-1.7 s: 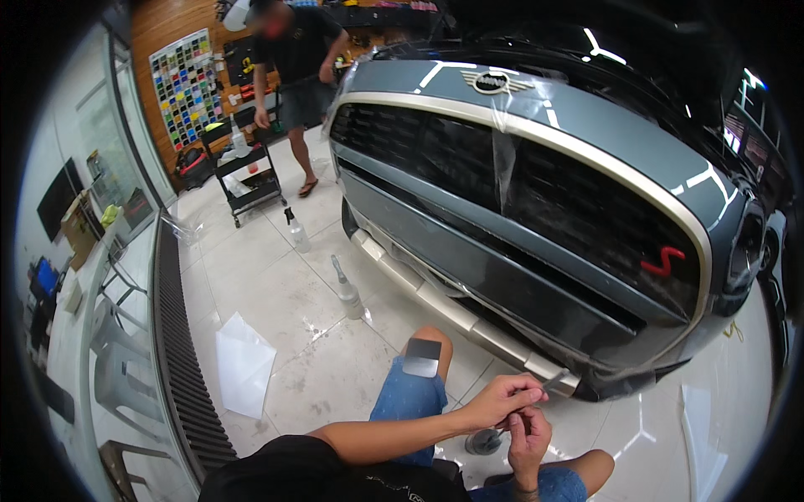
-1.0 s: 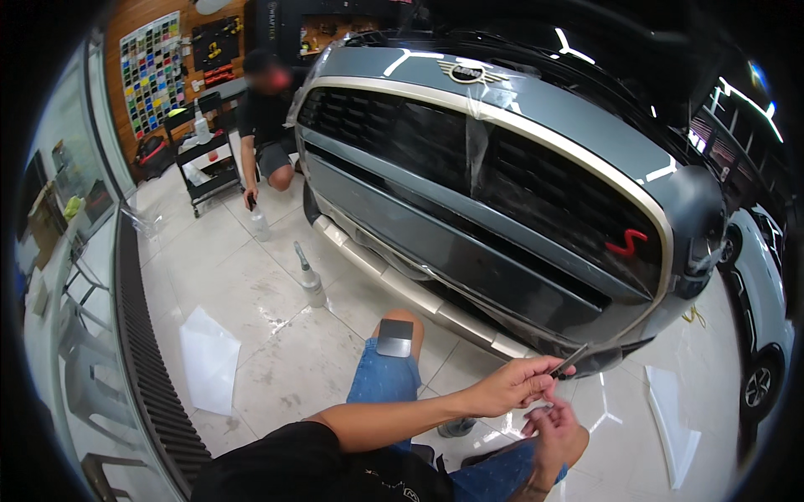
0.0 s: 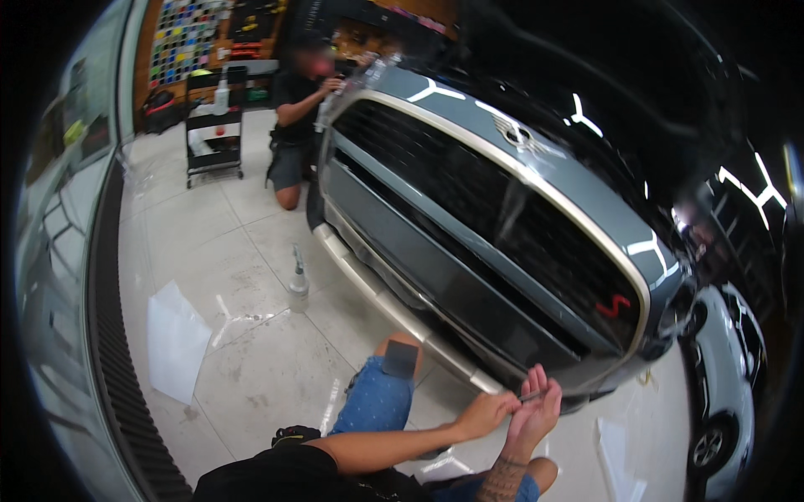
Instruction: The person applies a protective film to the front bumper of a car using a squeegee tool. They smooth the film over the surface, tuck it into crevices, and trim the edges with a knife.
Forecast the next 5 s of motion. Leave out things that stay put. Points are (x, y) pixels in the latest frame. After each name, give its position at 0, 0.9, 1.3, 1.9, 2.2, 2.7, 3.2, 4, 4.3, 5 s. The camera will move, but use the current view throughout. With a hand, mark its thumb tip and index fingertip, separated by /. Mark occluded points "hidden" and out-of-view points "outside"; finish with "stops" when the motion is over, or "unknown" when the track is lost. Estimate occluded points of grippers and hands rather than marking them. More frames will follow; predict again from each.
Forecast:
slim utility knife: (528, 398) (527, 447) (536, 443) (538, 411) (549, 395) (552, 410) (529, 432) (567, 342) (548, 292) (571, 320)
left hand: (516, 404)/(517, 406) (524, 445)/(504, 449) (544, 441)/(543, 447) (543, 404)/(542, 404) (548, 387)/(546, 390) (551, 404)/(551, 408) (537, 439)/(530, 434) (510, 327)/(515, 319) (488, 285)/(501, 272) (522, 305)/(543, 295)
right hand: (559, 389)/(549, 379) outside (549, 494)/(551, 484) (542, 449)/(537, 442) (560, 435)/(553, 429) (560, 447)/(562, 433) (527, 452)/(530, 437) (571, 354)/(570, 354) (556, 300)/(557, 305) (574, 328)/(575, 322)

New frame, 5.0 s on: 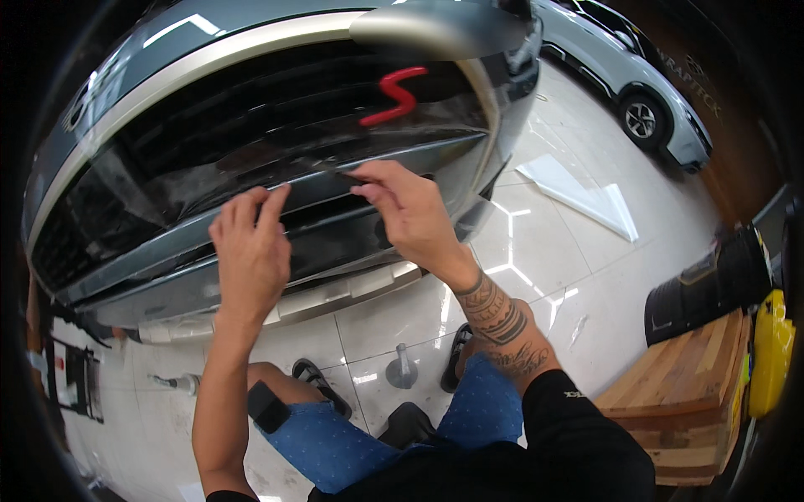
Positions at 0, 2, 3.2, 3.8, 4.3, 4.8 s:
slim utility knife: (348, 177) (444, 125) (456, 132) stops
left hand: (274, 229)/(280, 188) (419, 143)/(433, 123) (433, 139)/(444, 128) stops
right hand: (366, 184)/(360, 172) (463, 128)/(501, 117) (467, 130)/(502, 115) (467, 131)/(501, 115) (462, 124)/(504, 115) (460, 123)/(501, 115)

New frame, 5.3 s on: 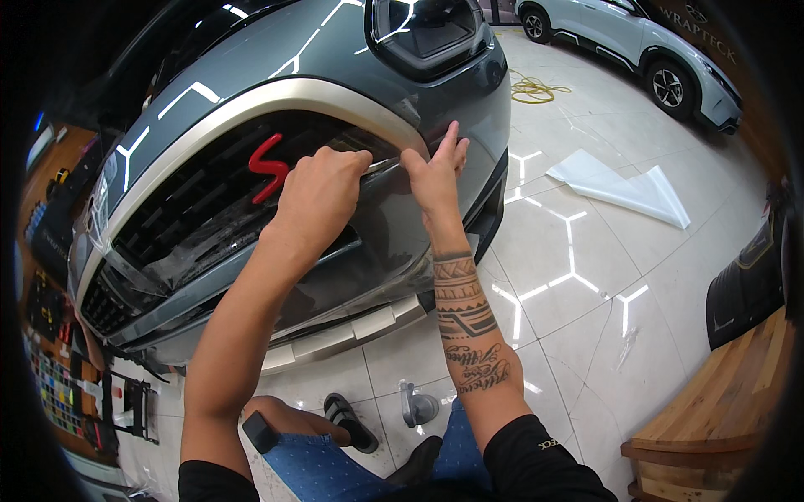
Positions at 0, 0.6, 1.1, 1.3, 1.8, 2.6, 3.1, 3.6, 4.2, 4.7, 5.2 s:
slim utility knife: (376, 164) (372, 166) (370, 169) (366, 170) (356, 175) (339, 184) (325, 191) (311, 199) (294, 209) (279, 219) (263, 229)
left hand: (343, 178)/(353, 171) (339, 182)/(352, 171) (335, 185)/(350, 173) (332, 185)/(346, 174) (323, 193)/(340, 179) (309, 203)/(323, 185) (298, 210)/(311, 192) (285, 220)/(297, 201) (267, 230)/(281, 211) (257, 237)/(266, 222) (243, 245)/(250, 232)

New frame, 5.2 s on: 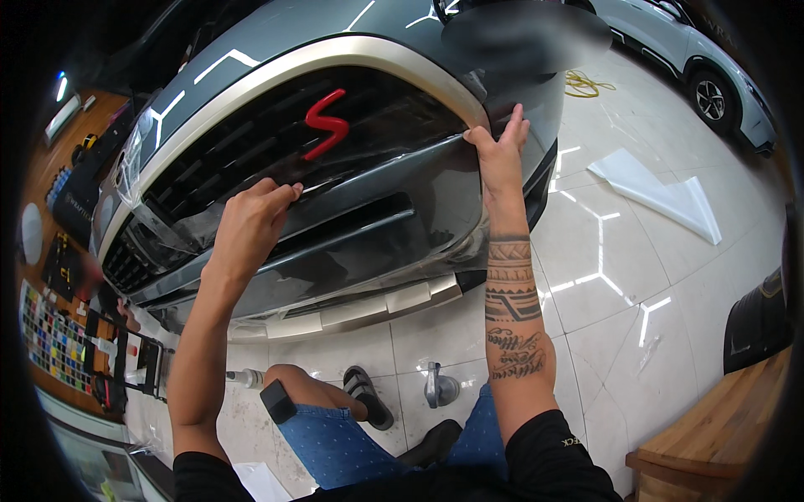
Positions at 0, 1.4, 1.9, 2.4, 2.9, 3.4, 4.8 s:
slim utility knife: (310, 190) (254, 218) (233, 230) (221, 239) (210, 246) (201, 252) (223, 317)
left hand: (287, 205)/(296, 191) (233, 233)/(242, 222) (216, 245)/(224, 235) (205, 253)/(211, 243) (197, 260)/(202, 249) (188, 267)/(192, 256) (224, 331)/(236, 339)

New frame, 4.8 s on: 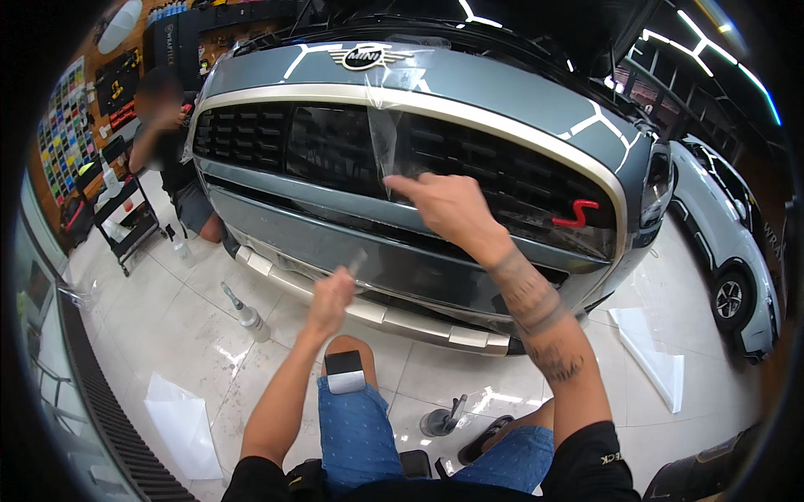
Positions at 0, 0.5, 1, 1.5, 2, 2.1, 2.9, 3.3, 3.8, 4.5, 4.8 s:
slim utility knife: (354, 265) (372, 307) (379, 313) (348, 328) (376, 334) (386, 337) (498, 392) (479, 413) hidden hidden hidden
black squeegee card: (344, 371) (344, 371) (344, 371) (344, 371) (344, 371) (344, 371) (344, 371) (344, 371) (344, 371) (400, 375) (579, 323)
clear film offcut: (496, 169) (508, 170) (500, 166) (560, 123) (647, 148) (700, 203) (580, 465) stops
left hand: (351, 279)/(345, 291) (376, 317)/(357, 319) (382, 324)/(361, 325) (363, 333)/(341, 338) (393, 338)/(367, 341) (399, 339)/(375, 342) (498, 384)/(517, 388) (468, 396)/(489, 388) outside (393, 367)/(390, 346) (525, 345)/(535, 311)
right hand: (425, 196)/(409, 186) (414, 183)/(422, 177) (406, 178)/(415, 176) (613, 72)/(611, 87) (692, 78)/(684, 77) (722, 90)/(717, 85) (520, 443)/(527, 417) (496, 444)/(494, 420) outside (429, 403)/(430, 371) (559, 328)/(567, 309)

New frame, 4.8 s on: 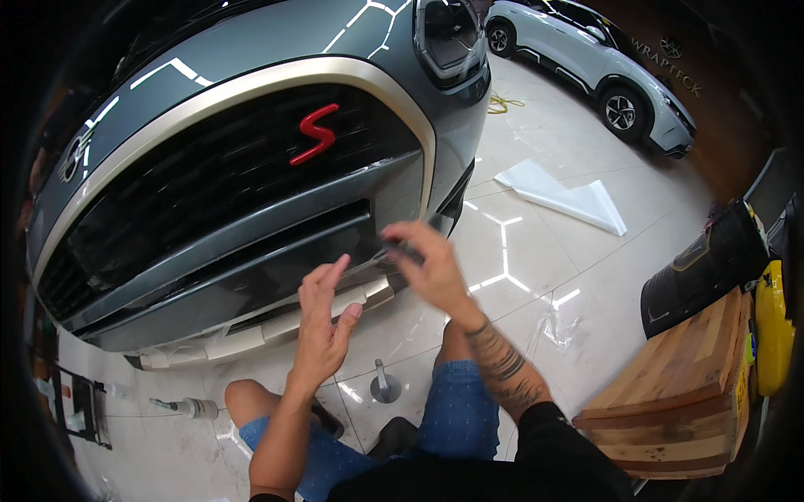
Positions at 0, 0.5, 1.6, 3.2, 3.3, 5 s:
black squeegee card: (401, 247) (310, 210) (427, 172) (378, 178) (375, 179) (478, 174)
left hand: (355, 308)/(341, 266) (349, 335)/(353, 320) (342, 340)/(346, 325) (346, 343)/(349, 329) (345, 344)/(348, 329) (335, 346)/(337, 331)
right hand: (389, 261)/(381, 237) (325, 225)/(320, 198) (449, 181)/(418, 167) (393, 173)/(369, 170) (388, 174)/(365, 171) (453, 178)/(452, 174)

